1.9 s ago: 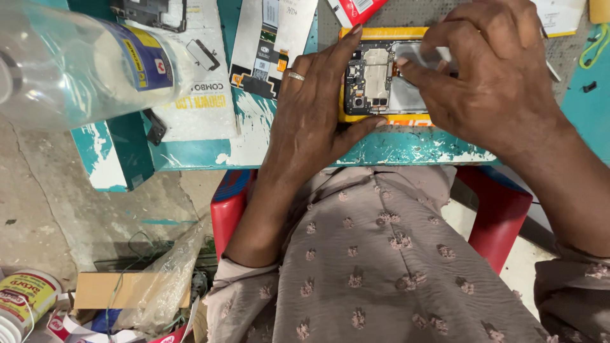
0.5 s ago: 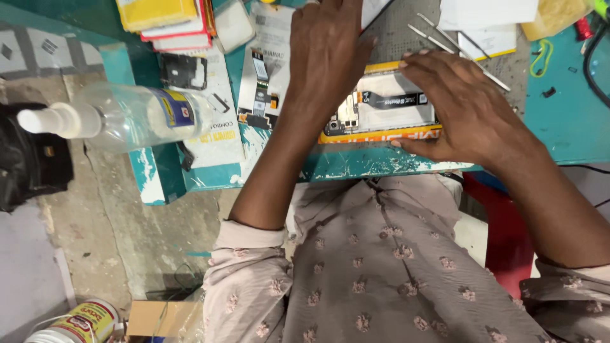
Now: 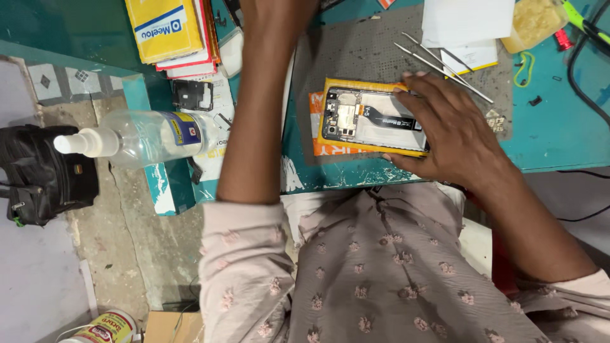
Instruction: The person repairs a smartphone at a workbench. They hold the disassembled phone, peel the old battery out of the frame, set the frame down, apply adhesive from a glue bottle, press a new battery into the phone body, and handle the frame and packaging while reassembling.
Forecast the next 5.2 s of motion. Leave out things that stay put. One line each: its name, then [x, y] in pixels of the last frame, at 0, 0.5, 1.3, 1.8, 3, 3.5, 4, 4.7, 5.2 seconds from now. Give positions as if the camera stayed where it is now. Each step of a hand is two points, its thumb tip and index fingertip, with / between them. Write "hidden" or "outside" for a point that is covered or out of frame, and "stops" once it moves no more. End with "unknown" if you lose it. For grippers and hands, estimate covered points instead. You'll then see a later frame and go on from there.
opened smartphone frame: [379, 119] [376, 90] [360, 92] [351, 84] [355, 88] stops
flat yellow-orange box: [372, 124] [371, 94] [360, 94] [352, 86] [354, 91] stops
right hand: [389, 155]/[401, 92] [373, 136]/[409, 75] [385, 167]/[401, 82] [385, 147]/[391, 89] [388, 135]/[383, 124] [383, 134]/[385, 121] [389, 141]/[387, 123] [391, 145]/[390, 130] [397, 146]/[390, 132]

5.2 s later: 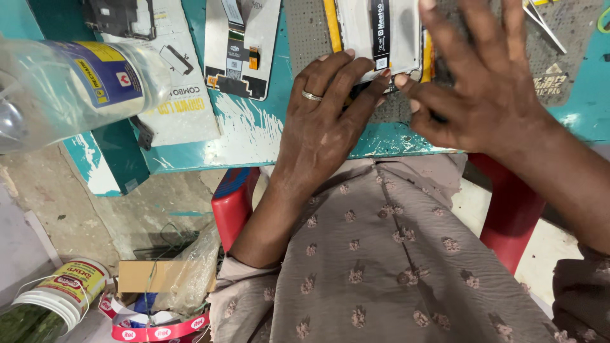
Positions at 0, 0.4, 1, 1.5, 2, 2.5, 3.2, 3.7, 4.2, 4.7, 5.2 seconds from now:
opened smartphone frame: [380, 24] [378, 24] [381, 1] [386, 49] [405, 42] [392, 52] [385, 53] [392, 60] stops
flat yellow-orange box: [380, 26] [380, 26] [375, 1] [389, 40] [403, 47] [392, 54] [386, 55] [392, 62] stops
left hand: [378, 103]/[385, 77] [378, 103]/[382, 76] [335, 123]/[333, 96] [340, 94]/outside [340, 103]/outside [346, 123]/outside [341, 115]/outside [342, 117]/outside [343, 123]/outside [343, 121]/outside [336, 120]/[324, 17]
right hand: [418, 106]/[412, 86] [426, 101]/[407, 81] [354, 83]/outside [409, 120]/[498, 3] [451, 88]/[503, 34] [396, 94]/[368, 52] [363, 75]/[379, 56] [394, 86]/[381, 52] [486, 78]/[474, 30] [471, 72]/[462, 31] [482, 68]/[459, 30]

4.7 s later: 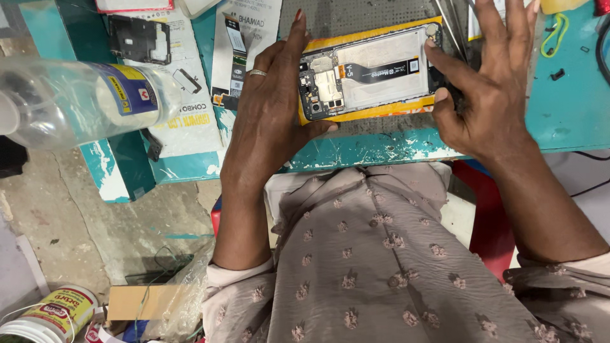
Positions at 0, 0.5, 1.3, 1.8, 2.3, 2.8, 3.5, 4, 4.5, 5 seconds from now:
white battery with yellow edges: [477, 21] [477, 21] [477, 21] [477, 21] [477, 21] [477, 21] [477, 21] [477, 21] [477, 21] [492, 15]
left hand: [331, 131]/[296, 17] [324, 130]/[310, 43] [327, 133]/[310, 44] [339, 130]/[340, 31] [364, 118]/[416, 26] [341, 108]/[338, 100] [290, 116]/[280, 115] stops
right hand: [437, 86]/[428, 54] [448, 84]/[425, 53] [456, 83]/[444, 51] [435, 98]/[463, 49] [414, 116]/[468, 65] [464, 47]/[476, 40] [516, 86]/[514, 85] [507, 85]/[514, 88] [500, 66]/[504, 69] [469, 40]/[504, 15]

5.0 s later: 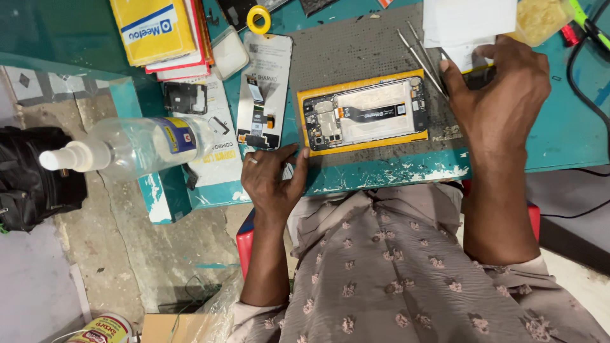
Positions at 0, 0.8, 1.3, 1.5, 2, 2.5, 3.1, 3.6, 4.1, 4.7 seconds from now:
white battery with yellow edges: [469, 57] [542, 64] [459, 138] [445, 153] [434, 196] [440, 200] [373, 177] [372, 172] [325, 186] [308, 189]
left hand: [303, 149]/[294, 148] [304, 150]/[295, 148] [398, 160]/[388, 135] [415, 146]/[412, 131] [408, 170]/[408, 153] [414, 189]/[411, 174] [353, 173]/[341, 184] [354, 166]/[350, 173] [306, 177]/[310, 177] [285, 184]/[290, 188]
right hand: [453, 78]/[479, 57] [557, 91]/[578, 70] [484, 153]/[519, 120] [464, 169]/[488, 133] [475, 208]/[436, 173] [476, 206]/[449, 179] [419, 131]/[416, 101] [420, 118]/[418, 103] [386, 139]/[376, 105] [350, 150]/[350, 107]

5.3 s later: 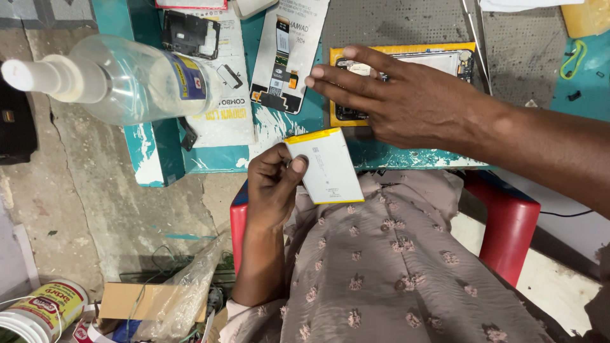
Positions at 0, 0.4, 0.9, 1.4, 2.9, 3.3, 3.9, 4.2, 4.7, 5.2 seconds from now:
white battery with yellow edges: [326, 166] [323, 173] [327, 173] [329, 173] [422, 5] stops
red and white glue tube: hidden hidden hidden hidden hidden hidden [400, 141] [406, 146] [500, 123] [479, 132]
small white glue cap: hidden hidden hidden hidden hidden hidden [336, 103] [345, 114] [300, 109] [308, 110]
left hand: [302, 160]/[304, 163] [299, 167]/[302, 171] [306, 167]/[306, 172] [310, 170]/[308, 173] unknown
right hand: [392, 119]/[399, 115] [394, 121]/[395, 118] [376, 131]/[380, 75] [373, 119]/[379, 75] [486, 163]/[507, 142] [582, 174]/[583, 124] [443, 161]/[424, 145] [451, 166]/[434, 146] [547, 157]/[545, 135] [544, 155]/[532, 124]

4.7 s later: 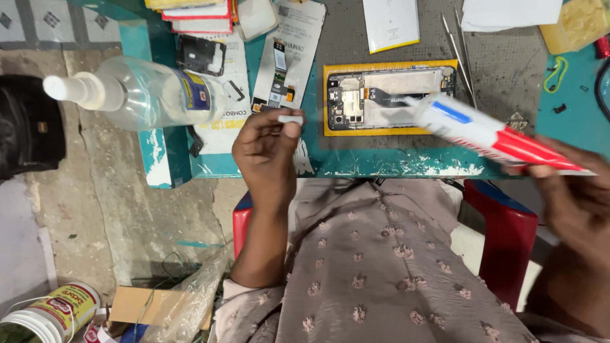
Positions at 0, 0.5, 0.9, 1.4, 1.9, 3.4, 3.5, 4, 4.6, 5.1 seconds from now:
red and white glue tube: [486, 135] [462, 143] [455, 138] [483, 137] [491, 142] [469, 91] [464, 90] [483, 92] [500, 97] [585, 59]
small white glue cap: [291, 119] [300, 121] [300, 121] [300, 122] [298, 122] [301, 123] [299, 123] [299, 123] [299, 123] [309, 145]
left hand: [295, 125]/[288, 112] [304, 124]/[293, 116] [305, 125]/[294, 117] [305, 126]/[293, 118] [303, 126]/[291, 118] [304, 126]/[294, 118] [304, 126]/[294, 118] [305, 127]/[293, 119] [303, 126]/[292, 118] [319, 151]/[309, 138]
right hand: [532, 167]/[530, 147] [525, 165]/[509, 134] [515, 168]/[497, 136] [537, 157]/[526, 134] [558, 170]/[542, 144] [526, 110]/[521, 84] [526, 109]/[519, 85] [550, 111]/[535, 91] [565, 119]/[552, 93] [572, 143]/[577, 133]

